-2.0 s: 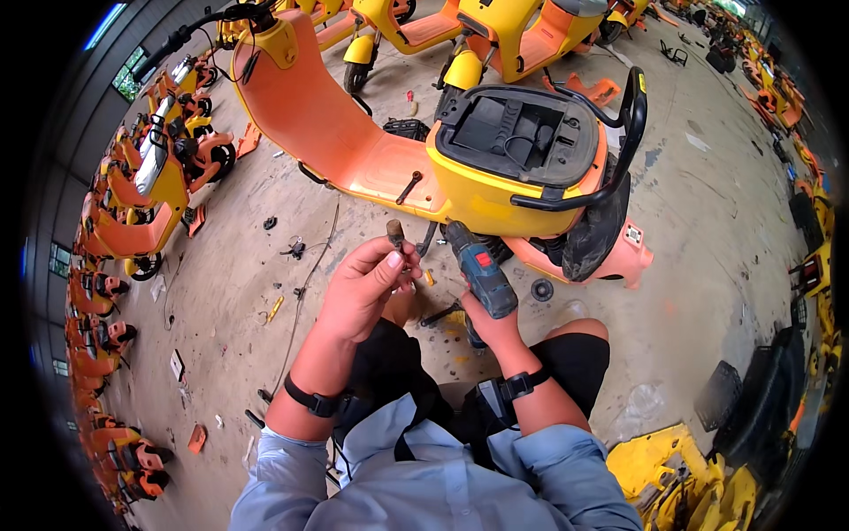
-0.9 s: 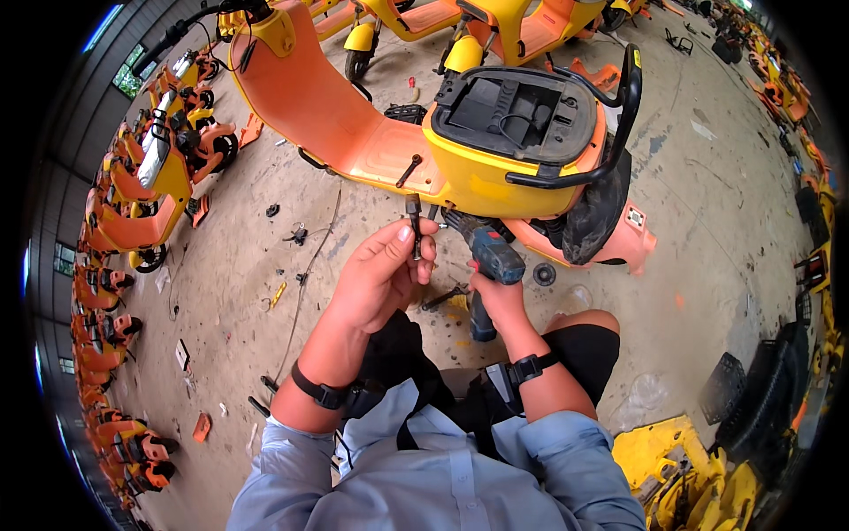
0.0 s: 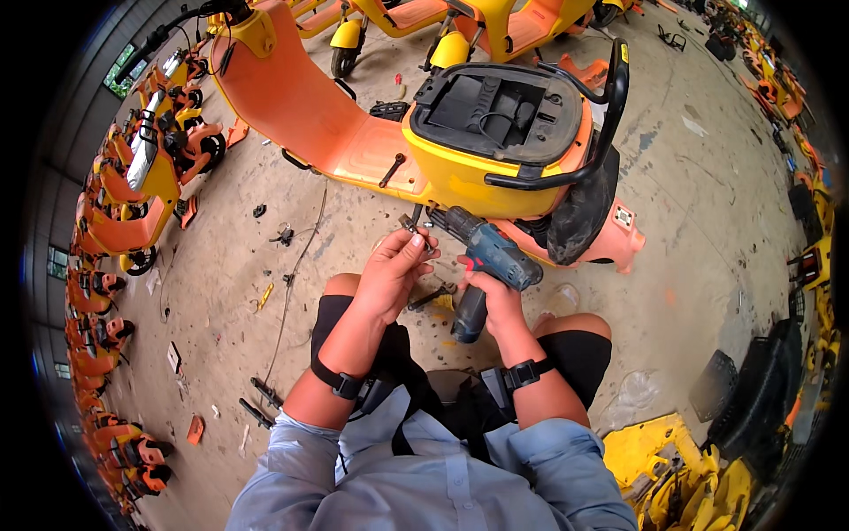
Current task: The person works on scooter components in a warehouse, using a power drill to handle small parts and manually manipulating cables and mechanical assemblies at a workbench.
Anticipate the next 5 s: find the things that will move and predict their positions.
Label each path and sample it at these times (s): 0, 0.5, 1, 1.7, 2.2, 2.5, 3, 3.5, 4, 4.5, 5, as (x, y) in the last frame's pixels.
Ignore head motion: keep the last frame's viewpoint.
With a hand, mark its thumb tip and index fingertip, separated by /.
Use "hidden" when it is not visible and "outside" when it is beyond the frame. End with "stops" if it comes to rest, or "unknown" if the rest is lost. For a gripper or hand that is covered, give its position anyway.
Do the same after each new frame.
blue cordless drill: (494, 258) (517, 282) (496, 286) (499, 283) (508, 283) (508, 285) (510, 285) (512, 286) (507, 284) (499, 281) (493, 281)
metal socket bit with shank: (415, 230) (419, 229) (423, 228) (426, 224) (430, 223) (431, 226) (440, 230) (443, 232) (443, 232) (433, 228) (432, 231)
left hand: (415, 239)/(425, 234) (417, 233)/(426, 227) (413, 223)/(428, 225) (421, 221)/(433, 222) (423, 221)/(435, 220) (426, 227)/(434, 221) (443, 233)/(446, 225) (444, 234)/(451, 232) (443, 236)/(449, 229) (443, 241)/(443, 226) (439, 236)/(438, 224)
right hand: (470, 275)/(469, 254) (500, 302)/(494, 272) (482, 312)/(472, 288) (482, 303)/(471, 288) (492, 304)/(484, 280) (490, 304)/(482, 282) (494, 305)/(486, 283) (497, 304)/(487, 284) (493, 301)/(483, 282) (485, 294)/(476, 278) (474, 295)/(467, 285)

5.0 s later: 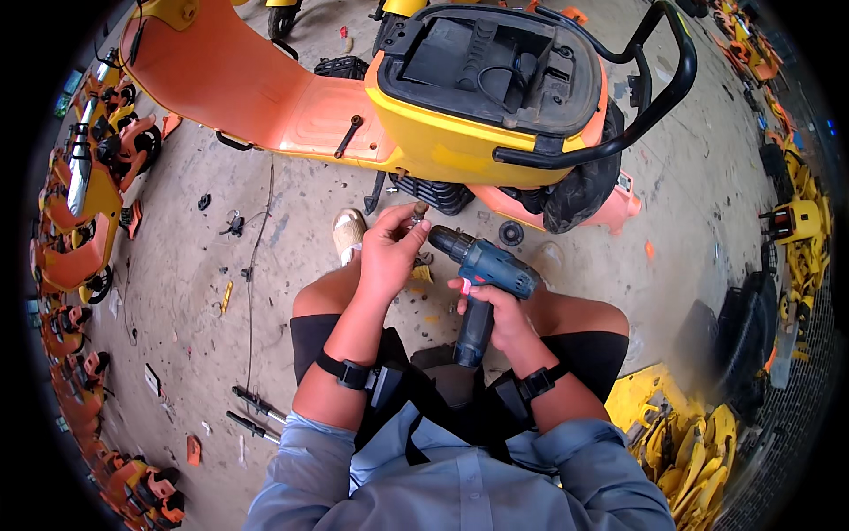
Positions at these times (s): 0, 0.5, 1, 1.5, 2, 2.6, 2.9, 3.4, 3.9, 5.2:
blue cordless drill: (492, 268) (490, 273) (493, 274) (499, 274) (565, 192) (546, 96) (554, 101) stops
metal socket bit with shank: (417, 216) (416, 216) (419, 212) (410, 219) (399, 217) (405, 217) (412, 218) (438, 214) (454, 215) (481, 213)
black ratchet wrench: (348, 137) (348, 137) (348, 137) (348, 137) (348, 137) (348, 137) (348, 137) (348, 137) (329, 157) (412, 265)
left hand: (426, 223)/(423, 207) (421, 215)/(422, 202) (423, 220)/(418, 202) (412, 213)/(408, 199) (403, 212)/(404, 201) (410, 210)/(414, 203) (413, 213)/(423, 203) (382, 175)/(400, 178) (333, 156)/(323, 150) (419, 238)/(417, 227)
right hand: (475, 289)/(462, 275) (472, 292)/(459, 279) (478, 292)/(464, 279) (484, 297)/(472, 276) (536, 233)/(572, 161) (557, 134)/(560, 83) (464, 237)/(468, 203) (443, 226)/(448, 233) (464, 222)/(478, 233) (490, 224)/(461, 223)

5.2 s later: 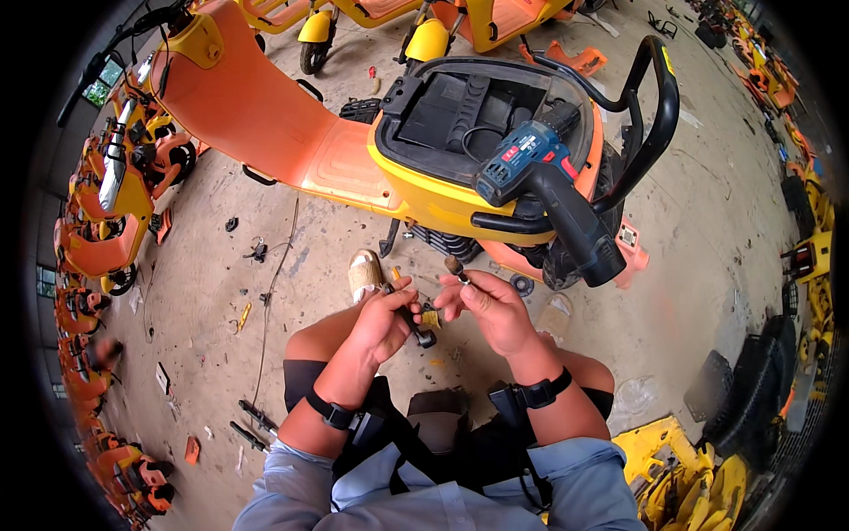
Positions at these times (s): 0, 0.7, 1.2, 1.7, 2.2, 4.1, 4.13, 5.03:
metal socket bit with shank: (460, 273) (468, 281) (464, 291) (465, 288) (469, 297) (477, 292) (472, 288) (450, 273)
black ratchet wrench: (406, 313) (428, 314) (437, 295) (433, 290) (436, 301) (430, 297) stops
left hand: (411, 290)/(412, 278) (432, 303)/(444, 293) (444, 306)/(447, 284) (443, 300)/(442, 276) (442, 298)/(447, 286) (434, 303)/(440, 285) (432, 298)/(439, 283) (431, 285)/(436, 272)
right hand: (467, 284)/(442, 281) (468, 293)/(458, 287) (464, 299)/(463, 289) (466, 293)/(464, 288) (467, 301)/(471, 286) (478, 303)/(477, 293) (474, 301)/(474, 291) (455, 281)/(458, 271)

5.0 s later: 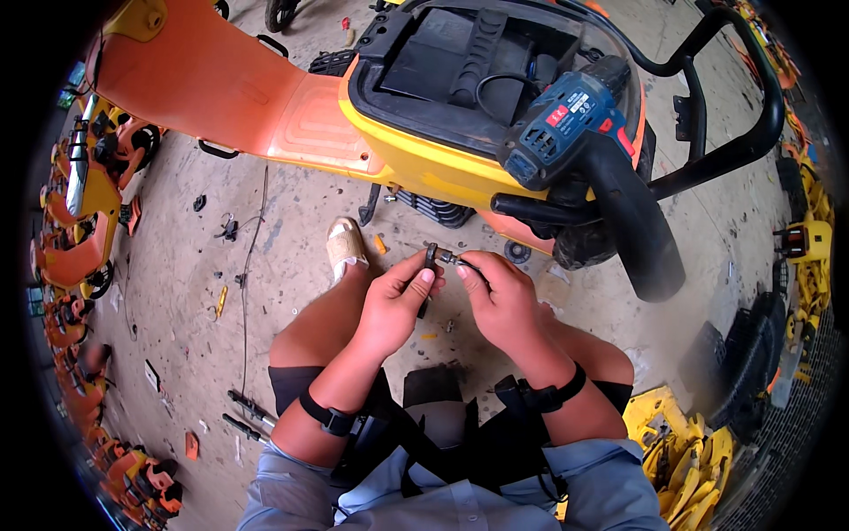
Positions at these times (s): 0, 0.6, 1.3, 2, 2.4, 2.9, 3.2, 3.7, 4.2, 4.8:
right hand: (462, 271)/(466, 257) (465, 272)/(468, 261) (466, 270)/(467, 292) (455, 277)/(458, 265) (460, 272)/(458, 280) (457, 274)/(462, 260) (461, 270)/(464, 268) (468, 261)/(469, 291) (473, 257)/(464, 283) (458, 273)/(459, 274)

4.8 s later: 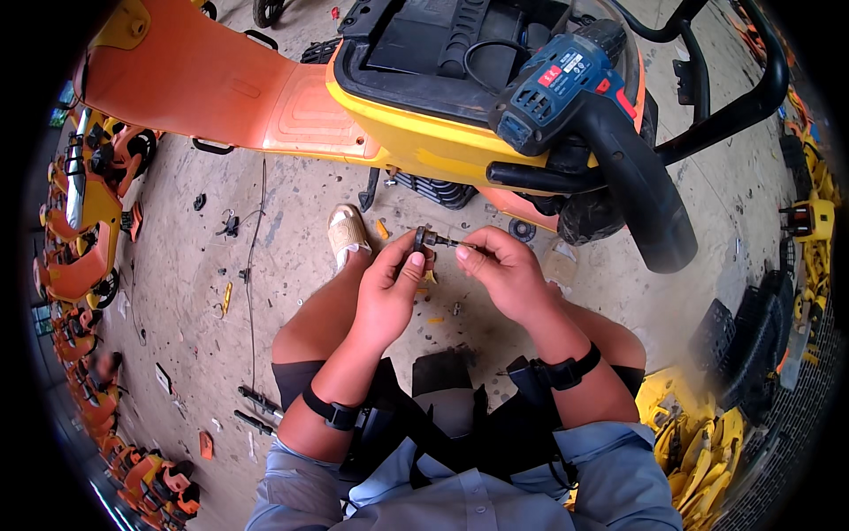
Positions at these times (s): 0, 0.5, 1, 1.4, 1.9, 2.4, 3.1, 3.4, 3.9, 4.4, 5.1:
right hand: (459, 252)/(460, 253) (465, 247)/(463, 267) (451, 259)/(454, 253) (452, 259)/(458, 242) (457, 255)/(462, 257) (471, 240)/(467, 267) (454, 255)/(458, 235) (454, 252)/(459, 236) (454, 254)/(459, 238) stops

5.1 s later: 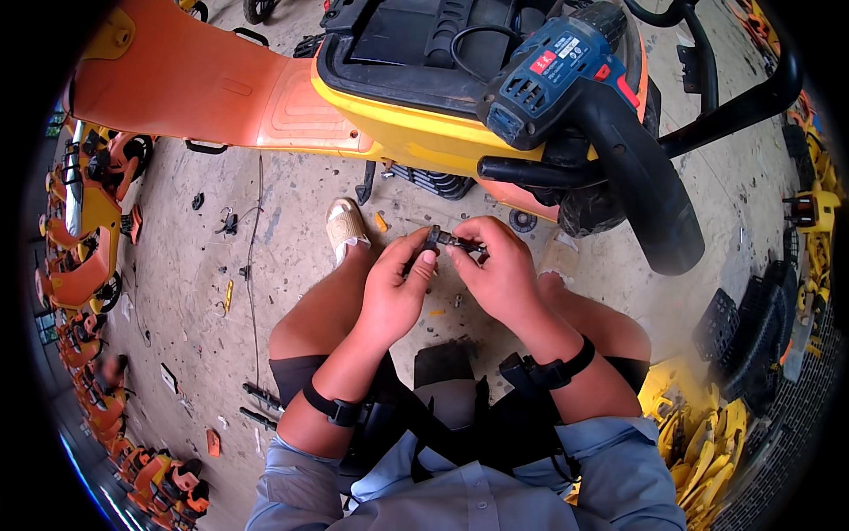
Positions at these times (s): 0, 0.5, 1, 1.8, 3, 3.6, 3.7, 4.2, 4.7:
right hand: (455, 248)/(462, 232) (452, 249)/(444, 255) (456, 260)/(451, 273) (459, 255)/(461, 247) (455, 249)/(461, 240) (455, 244)/(461, 248) stops

